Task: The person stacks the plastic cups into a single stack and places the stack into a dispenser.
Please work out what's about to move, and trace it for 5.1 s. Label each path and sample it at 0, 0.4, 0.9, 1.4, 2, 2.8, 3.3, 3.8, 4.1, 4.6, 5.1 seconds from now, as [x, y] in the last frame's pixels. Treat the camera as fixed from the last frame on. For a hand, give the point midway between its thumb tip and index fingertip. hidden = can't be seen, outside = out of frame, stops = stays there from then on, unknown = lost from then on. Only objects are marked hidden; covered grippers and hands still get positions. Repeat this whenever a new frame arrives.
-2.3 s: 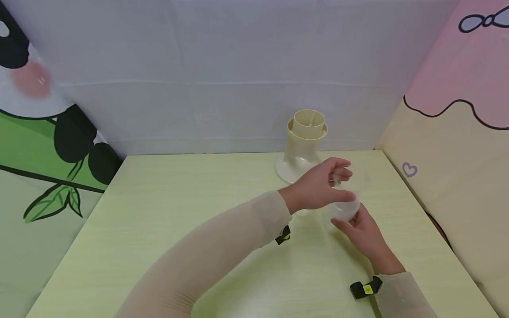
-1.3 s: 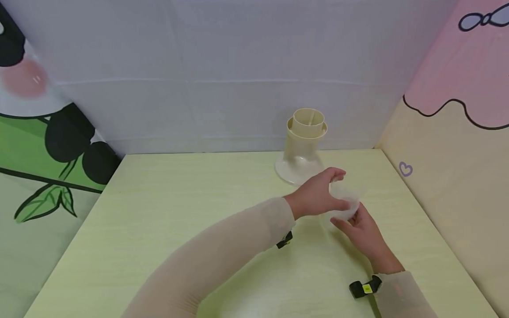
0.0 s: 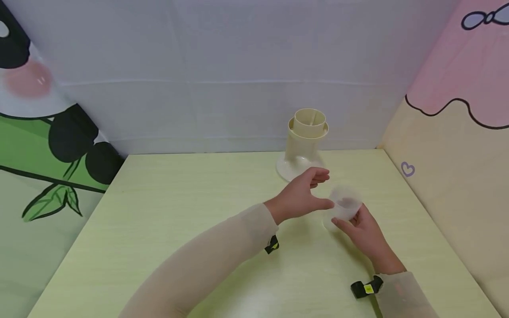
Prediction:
clear plastic cup: hidden [307, 201] [307, 201] [307, 201] [307, 201] [306, 198] [305, 196] [305, 193] [308, 189] [316, 180] [335, 177]
left hand: [323, 186] [303, 181] [292, 187] [286, 192] [292, 193] [299, 194] [298, 192] [300, 190] [301, 187] [310, 178] [325, 175]

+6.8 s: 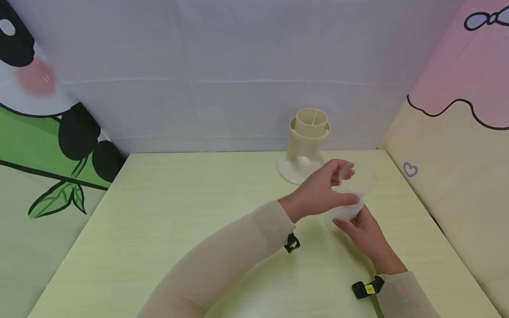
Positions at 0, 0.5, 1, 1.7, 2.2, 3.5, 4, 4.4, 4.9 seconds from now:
clear plastic cup: [355, 183] [354, 187] [349, 196] hidden hidden hidden hidden hidden hidden
stack of translucent plastic cups: [344, 211] [345, 212] [344, 211] [344, 206] [344, 206] [338, 195] [335, 164] [329, 138] [324, 108]
left hand: [348, 181] [346, 184] [342, 189] [333, 200] [328, 201] [325, 187] [319, 156] [312, 130] [308, 100]
right hand: [331, 205] [332, 205] [331, 205] [331, 206] [342, 209] [339, 191] [334, 161] [329, 133] [324, 100]

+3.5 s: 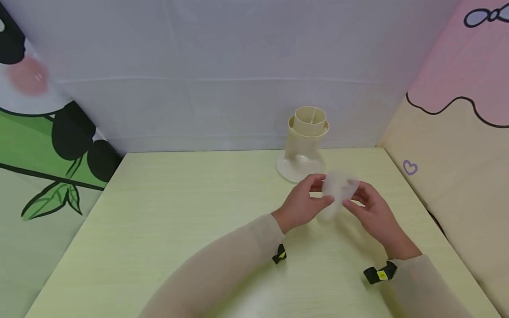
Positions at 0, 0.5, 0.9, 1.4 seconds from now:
stack of translucent plastic cups: [336, 194] [334, 164] [327, 137] [323, 107]
left hand: [323, 186] [317, 156] [311, 129] [306, 98]
right hand: [337, 191] [333, 160] [327, 132] [323, 99]

